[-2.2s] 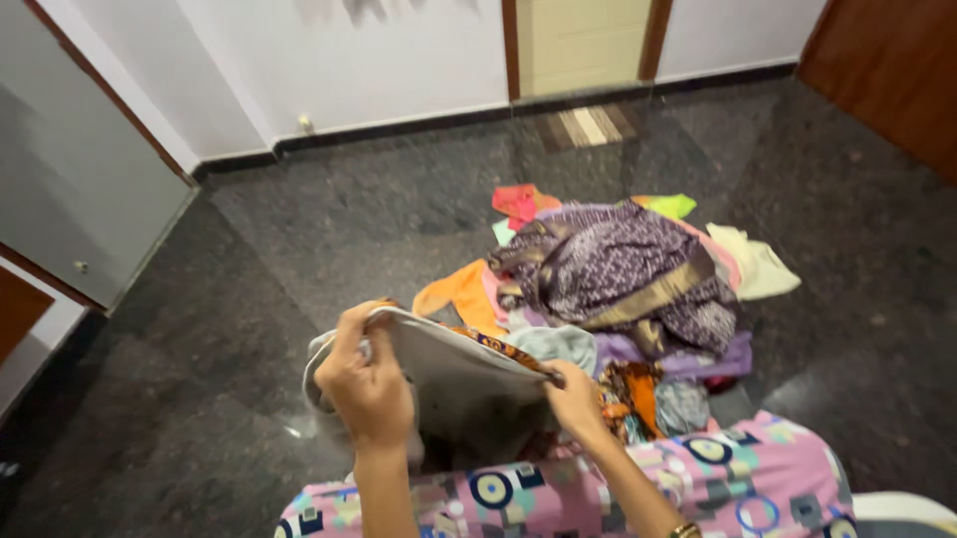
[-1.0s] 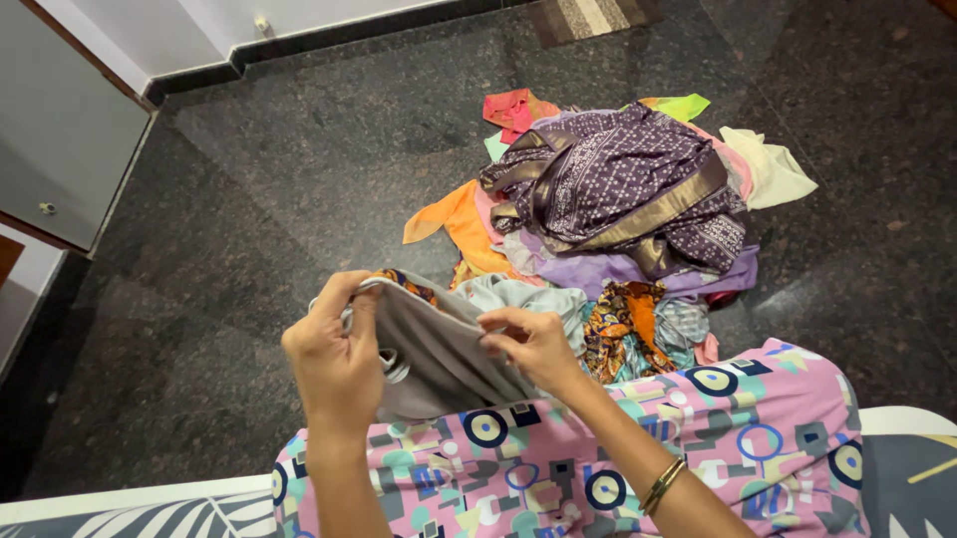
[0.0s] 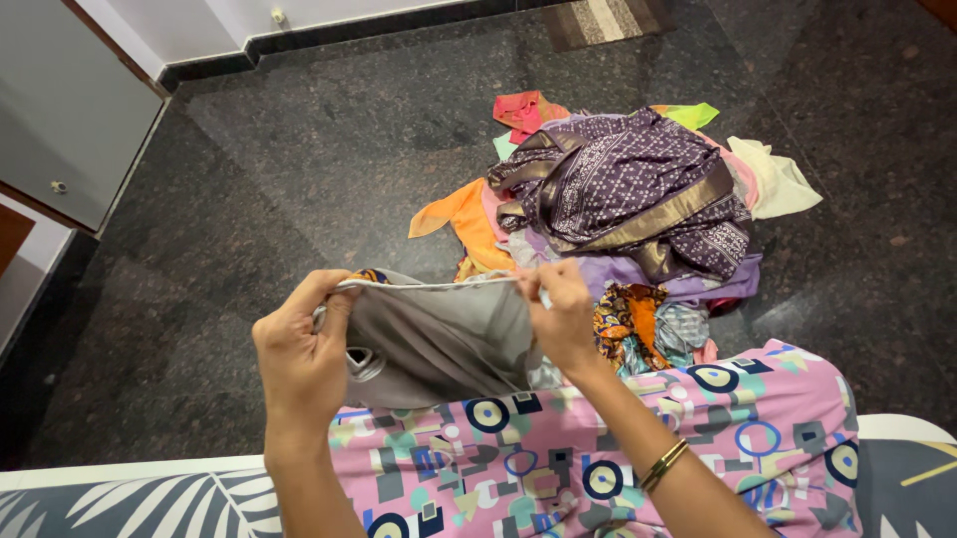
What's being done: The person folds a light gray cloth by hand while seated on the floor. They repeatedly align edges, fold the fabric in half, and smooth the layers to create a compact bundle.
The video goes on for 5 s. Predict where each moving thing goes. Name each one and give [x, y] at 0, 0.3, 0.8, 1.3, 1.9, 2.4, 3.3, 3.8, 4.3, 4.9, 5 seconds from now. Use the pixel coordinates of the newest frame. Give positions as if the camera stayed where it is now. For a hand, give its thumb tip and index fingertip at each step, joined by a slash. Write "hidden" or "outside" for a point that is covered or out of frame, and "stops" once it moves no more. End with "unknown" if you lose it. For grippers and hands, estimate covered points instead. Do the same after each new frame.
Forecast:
light gray cloth with orange patterned border: [437, 341] [433, 344] [410, 348] [404, 346] [399, 349] [416, 344] [416, 344] [397, 344] [370, 349] stops
left hand: [351, 282]/[356, 280] [358, 280]/[364, 278] [349, 291]/[354, 289] [344, 297]/[353, 295] [330, 305]/[338, 301] [324, 289]/[333, 285] [339, 280]/[345, 279] [340, 281]/[345, 280] [318, 295]/[326, 291] [313, 308]/[324, 307] [307, 307]/[318, 305]
right hand: [520, 289]/[525, 290] [506, 315]/[503, 308] [436, 360]/[455, 338] [435, 367]/[455, 323] [456, 334]/[458, 327] [512, 329]/[519, 321] [503, 314]/[496, 314] [448, 342]/[467, 314] [420, 371]/[430, 346] [432, 373]/[434, 353] [443, 380]/[454, 357]

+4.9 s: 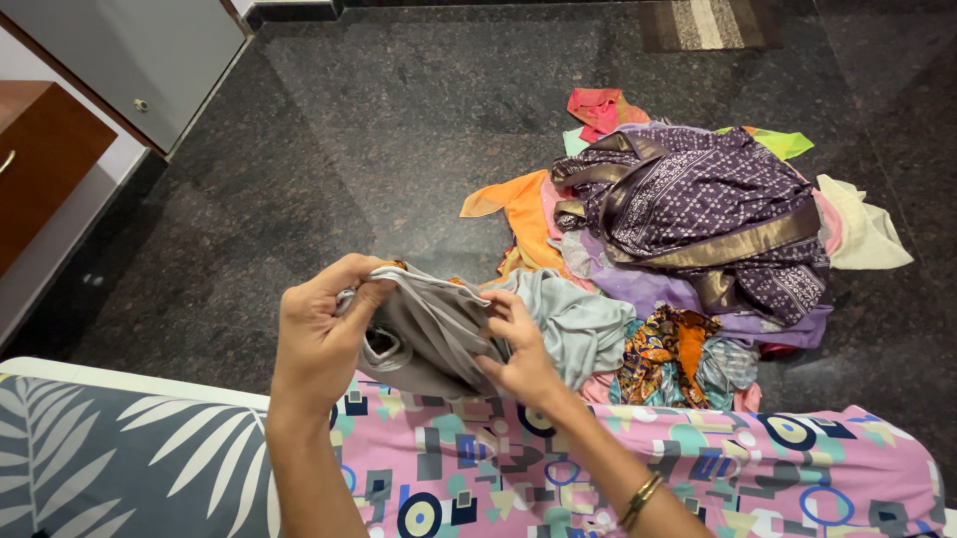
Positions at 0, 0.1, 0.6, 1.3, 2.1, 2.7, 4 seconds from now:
light gray cloth with orange patterned border: [425, 332] [426, 332] [458, 336] [493, 315] [496, 305] [487, 316] [485, 315]
left hand: [390, 277]/[399, 278] [385, 275]/[394, 275] [400, 261]/[403, 262] [432, 213]/[427, 220] [470, 197]/[463, 207] [427, 206]/[425, 214] [417, 205]/[419, 216]
right hand: [477, 362]/[483, 343] [488, 372]/[503, 350] [553, 342]/[549, 335] [585, 289]/[596, 289] [535, 314]/[538, 302] [567, 316]/[563, 306] [567, 317]/[563, 307]

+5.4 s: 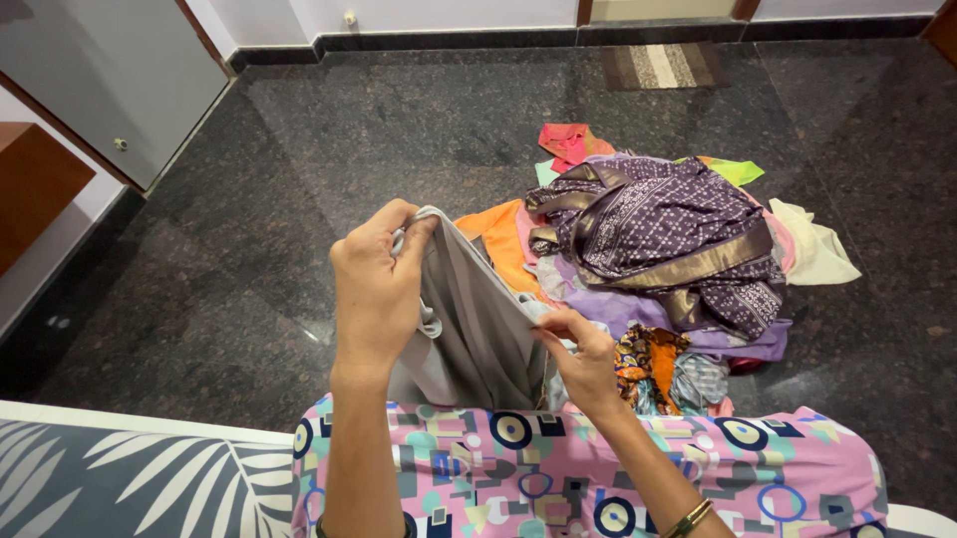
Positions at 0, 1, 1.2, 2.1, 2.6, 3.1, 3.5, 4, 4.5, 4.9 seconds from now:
light gray cloth with orange patterned border: [470, 329] [469, 328] [469, 328] [495, 306] [492, 311] [500, 316] [486, 322] [485, 323] [486, 317] [501, 354]
left hand: [430, 213]/[425, 225] [427, 216]/[423, 229] [424, 218]/[419, 230] [479, 191]/[471, 207] [465, 195]/[460, 209] [472, 201]/[466, 216] [440, 202]/[434, 215] [433, 213]/[426, 225] [383, 234]/[383, 242] [465, 297]/[469, 271]
right hand: [538, 333]/[541, 323] [537, 338]/[540, 328] [541, 340]/[541, 328] [508, 329]/[521, 316] [521, 320]/[535, 309] [543, 307]/[542, 294] [549, 318]/[542, 311] [555, 304]/[554, 305] [617, 252]/[606, 262] [546, 312]/[543, 320]

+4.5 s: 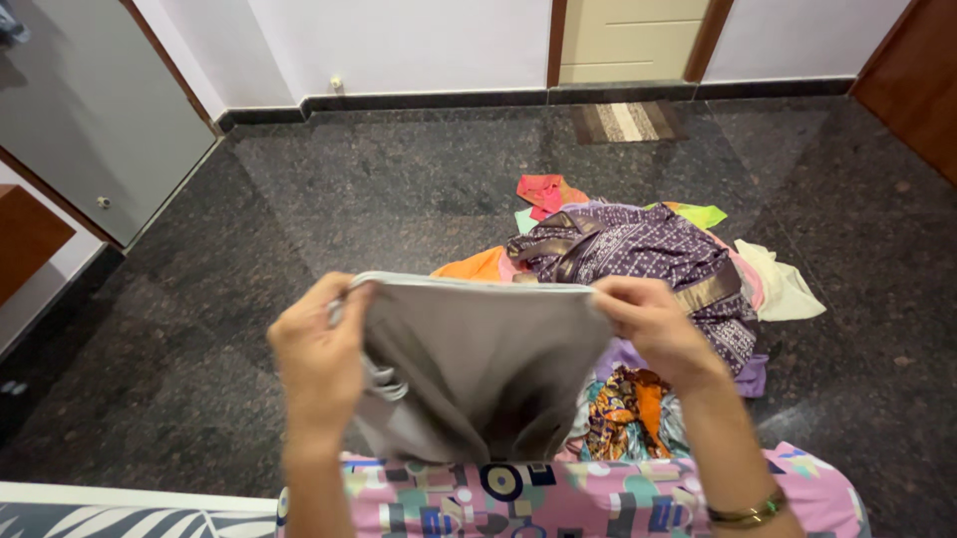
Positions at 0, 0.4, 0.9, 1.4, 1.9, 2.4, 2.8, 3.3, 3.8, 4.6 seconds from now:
light gray cloth with orange patterned border: [476, 366] [491, 402] [525, 405] [511, 382] [502, 406] [506, 399] [535, 394] [564, 384] [661, 363] [645, 357]
left hand: [376, 289]/[375, 297] [454, 347]/[457, 321] [521, 359]/[530, 354] [404, 321]/[407, 308] [478, 344]/[485, 325] [487, 335]/[493, 318] [509, 323]/[513, 307] [560, 304]/[567, 285] [680, 261]/[695, 245] [712, 235]/[726, 242]
right hand: [596, 298]/[587, 308] [533, 358]/[530, 366] [545, 402]/[539, 376] [649, 349]/[633, 326] [538, 406]/[543, 384] [540, 389]/[546, 368] [587, 378]/[585, 367] [598, 379]/[602, 370] [705, 375]/[718, 364] [638, 359]/[728, 329]

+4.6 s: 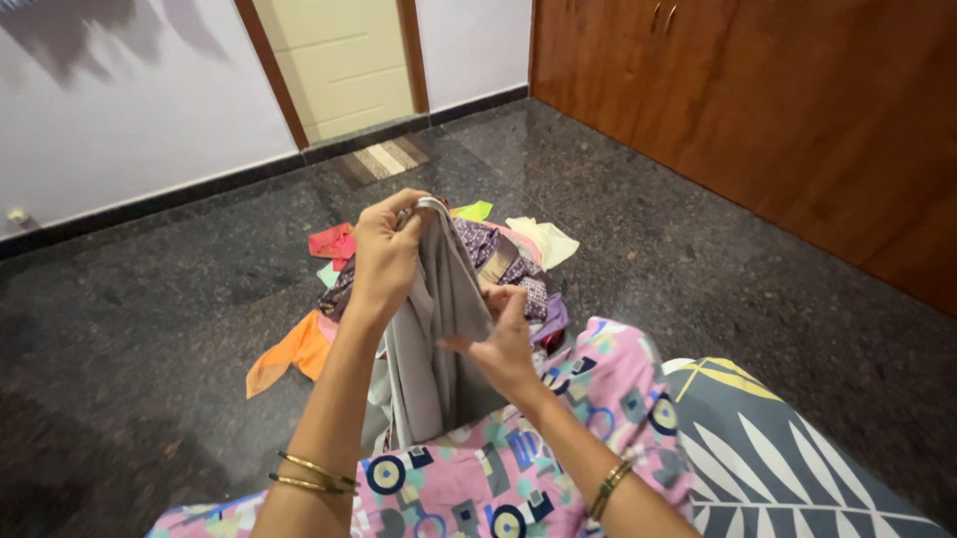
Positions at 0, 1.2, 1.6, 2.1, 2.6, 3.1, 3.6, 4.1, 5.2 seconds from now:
light gray cloth with orange patterned border: [434, 326] outside outside outside outside outside outside outside outside
left hand: [429, 211]/[441, 212] outside outside outside outside outside unknown
right hand: [434, 332]/[481, 275] outside outside outside outside outside outside outside outside

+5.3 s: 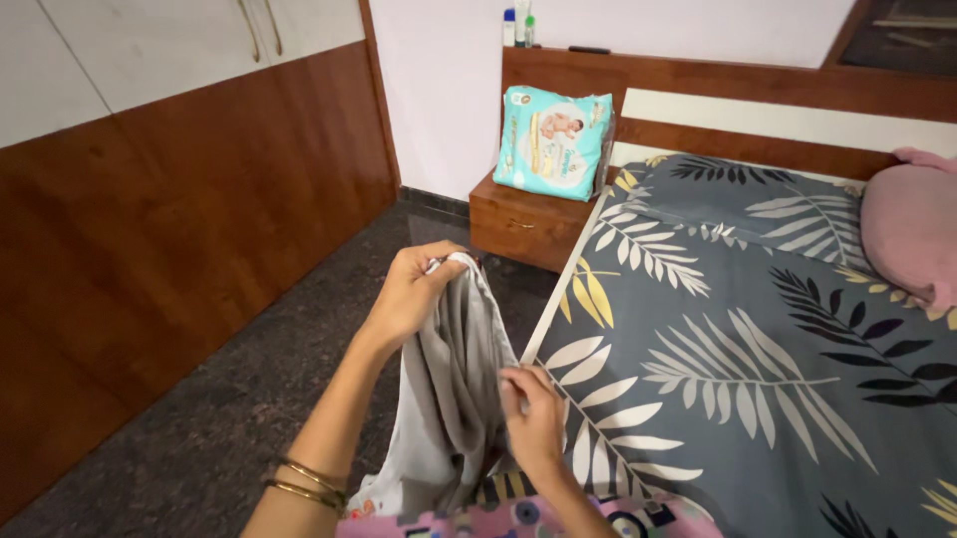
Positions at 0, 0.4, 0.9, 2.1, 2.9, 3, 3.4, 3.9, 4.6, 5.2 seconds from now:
light gray cloth with orange patterned border: [449, 389] [428, 414] [363, 459] [339, 476] [355, 461] [363, 454] [333, 478] [317, 481] stops
left hand: [460, 263]/[471, 273] [429, 295]/[441, 302] [375, 327]/[383, 330] [330, 348]/[346, 349] [303, 362]/[312, 368] [305, 357]/[312, 362] [317, 356]/[333, 359] [302, 361]/[321, 367] [284, 353]/[302, 355] [272, 357]/[287, 355]
right hand: [505, 384]/[501, 371] [524, 376]/[534, 346] [379, 411]/[403, 395] [387, 423]/[413, 400] [435, 331]/[432, 325] [445, 318]/[446, 314] [381, 449]/[380, 433] [354, 442]/[363, 427] [375, 440]/[380, 432] [405, 419]/[411, 422]

